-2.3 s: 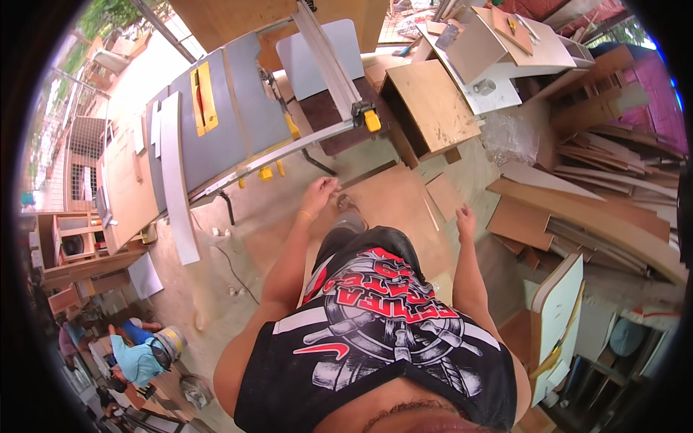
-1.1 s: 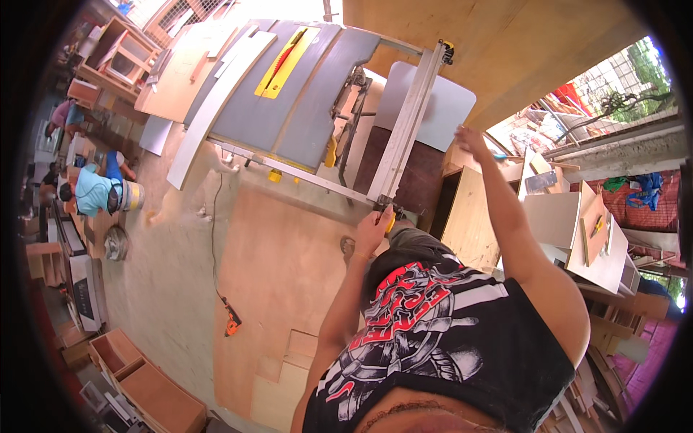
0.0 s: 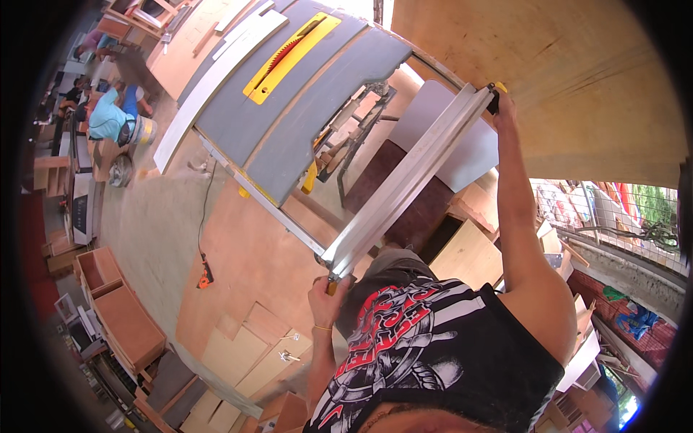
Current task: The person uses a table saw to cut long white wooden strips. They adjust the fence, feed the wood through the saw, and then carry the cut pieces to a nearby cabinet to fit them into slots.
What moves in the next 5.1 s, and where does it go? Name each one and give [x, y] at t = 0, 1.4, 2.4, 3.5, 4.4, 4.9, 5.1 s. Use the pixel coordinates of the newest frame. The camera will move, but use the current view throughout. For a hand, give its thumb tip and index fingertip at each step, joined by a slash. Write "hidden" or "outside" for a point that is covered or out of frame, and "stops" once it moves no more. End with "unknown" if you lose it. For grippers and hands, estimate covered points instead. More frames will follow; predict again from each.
silver table saw fence: [412, 176] [409, 172] [412, 164] [361, 128] [330, 92] [333, 95] [337, 91]
left hand: [344, 278]/[336, 281] [317, 272]/[332, 261] [332, 283]/[333, 278] [282, 252]/[286, 248] [246, 245]/[250, 243] [246, 233]/[251, 235] [250, 232]/[254, 234]
right hand: [495, 84]/[491, 86] [513, 83]/[495, 89] [495, 68]/[497, 67] [447, 34]/[455, 37] [422, 6]/[424, 4] [405, 77]/[414, 53] [433, 82]/[447, 64]

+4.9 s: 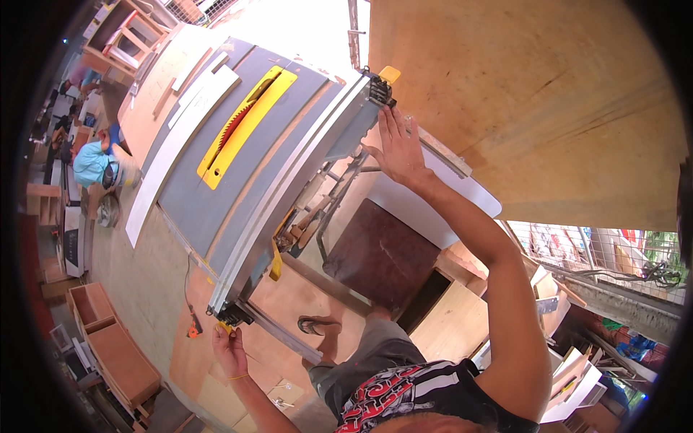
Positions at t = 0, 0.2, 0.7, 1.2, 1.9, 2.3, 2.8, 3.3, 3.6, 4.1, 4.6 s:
silver table saw fence: [284, 184] [287, 182] [265, 200] [235, 239] [291, 198] [299, 199] [303, 211] [312, 223] [321, 218] [330, 216] [335, 203]
left hand: [219, 327]/[224, 327] [221, 327]/[226, 328] [199, 317]/[208, 314] [205, 317]/[216, 314] [233, 326]/[240, 322] [235, 337]/[240, 334] [225, 354]/[231, 347] [238, 352]/[241, 345] [251, 338]/[257, 333] [259, 329]/[266, 326] [259, 328]/[267, 322]
right hand: [372, 143]/[380, 112] [406, 144]/[422, 117] [332, 193]/[328, 176] [294, 320]/[279, 299] [412, 59]/[422, 66] [412, 72]/[406, 77] [422, 93]/[418, 99] [430, 95]/[424, 100] [451, 96]/[438, 94] [453, 82]/[443, 84] [460, 77]/[450, 77]

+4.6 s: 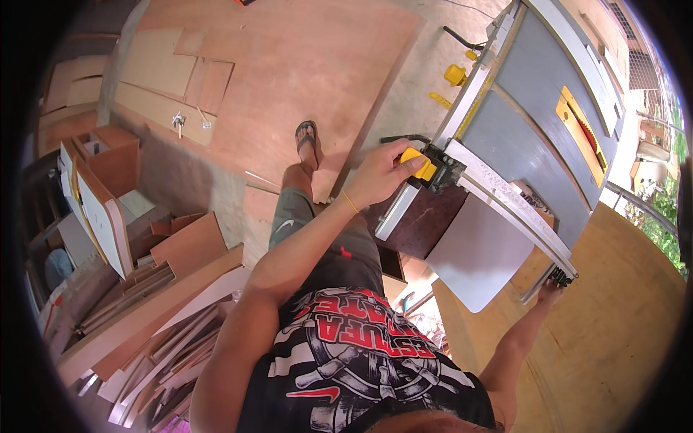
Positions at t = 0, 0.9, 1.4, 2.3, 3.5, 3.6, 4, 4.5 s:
silver table saw fence: [511, 206] [511, 209] [501, 198] [515, 201] [517, 203] [519, 206] [518, 221] [515, 218]
left hand: [422, 161]/[418, 162] [410, 154]/[407, 141] [419, 157]/[405, 147] [403, 134]/[401, 144] [428, 109]/[429, 112] [448, 119]/[444, 120] [456, 149]/[456, 146] [459, 155]/[458, 153]
right hand: [564, 282]/[564, 273] [569, 285]/[572, 278] [562, 276]/[561, 269] [566, 268]/[567, 262] [538, 247]/[517, 227] [538, 226]/[518, 206] [535, 226]/[530, 211] [535, 233]/[531, 218]

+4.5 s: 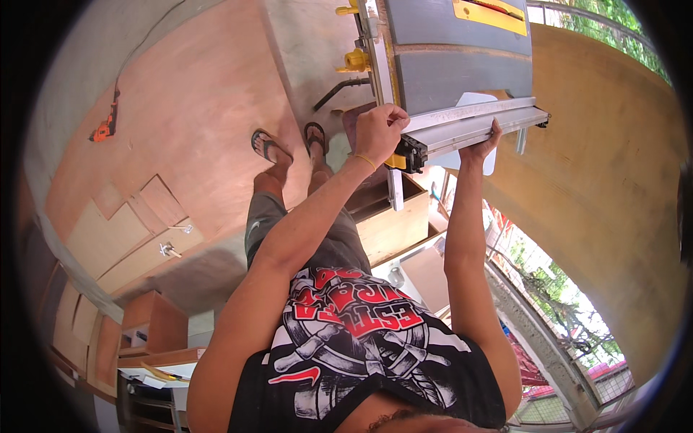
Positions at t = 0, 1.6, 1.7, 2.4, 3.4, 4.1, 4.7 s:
silver table saw fence: [476, 124] [466, 100] [465, 95] [463, 71] [465, 75] [460, 63] [458, 54]
left hand: [407, 120]/[405, 118] [375, 82]/[364, 81] [373, 74]/[362, 73] outside outside [227, 20]/[243, 2] [229, 18]/[247, 1]
right hand: [498, 123]/[486, 106] [493, 110]/[475, 94] [492, 102]/[472, 89] [486, 75]/[477, 93] [343, 74]/[334, 62] [338, 65]/[334, 64] [332, 65]/[333, 71]

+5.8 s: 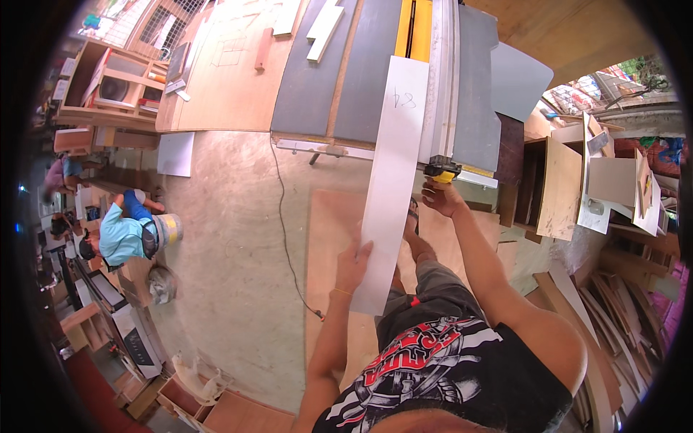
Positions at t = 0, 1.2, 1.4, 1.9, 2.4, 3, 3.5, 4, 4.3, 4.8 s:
long white wooden strip: [393, 184] [391, 184] [391, 184] [389, 185] [390, 184] [389, 185] [388, 182] stops
left hand: [370, 244]/[359, 222] [369, 242]/[359, 220] [370, 241]/[359, 220] [370, 241]/[359, 218] [370, 243]/[359, 218] [370, 244]/[359, 219] [370, 243]/[359, 219] [363, 249]/[351, 226] [363, 252]/[350, 230] [363, 254]/[350, 232]
right hand: [430, 181]/[428, 180] [430, 182]/[431, 184] [430, 182]/[431, 184] [430, 180]/[430, 183] [429, 182]/[432, 184] [429, 183]/[432, 184] [435, 187]/[432, 185] [488, 166]/[487, 158] [481, 158]/[480, 150] [485, 146]/[485, 136]

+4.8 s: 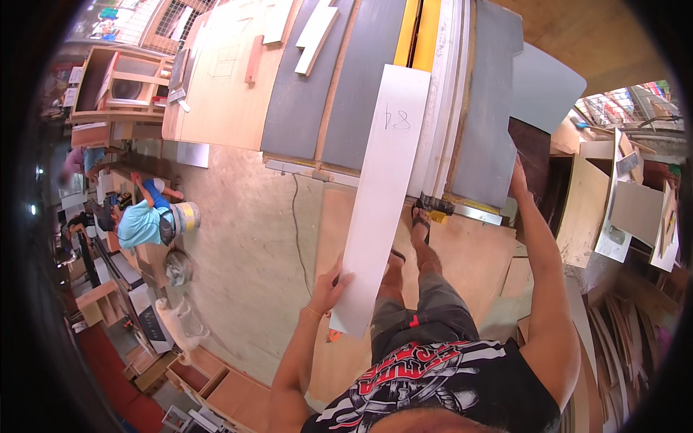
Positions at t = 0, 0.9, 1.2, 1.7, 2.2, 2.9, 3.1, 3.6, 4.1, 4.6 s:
long white wooden strip: [382, 200] [328, 289] [328, 320] [313, 307] [287, 290] [373, 247] [376, 243] [382, 229] [385, 206] [386, 193]
left hand: [352, 277]/[342, 253] [314, 340]/[314, 333] [323, 369]/[323, 366] [317, 361]/[312, 355] [298, 360]/[291, 351] [346, 289]/[339, 269] [349, 293]/[342, 272] [352, 287]/[345, 266] [355, 264]/[350, 243] [358, 250]/[351, 229]
right hand: [502, 164]/[504, 152] [399, 234]/[405, 222] [338, 166]/[340, 139] [347, 161]/[348, 148] [345, 169]/[346, 159] [426, 163]/[430, 142] [422, 137]/[424, 112] [429, 125]/[427, 99] [440, 96]/[431, 72] [438, 80]/[432, 60]

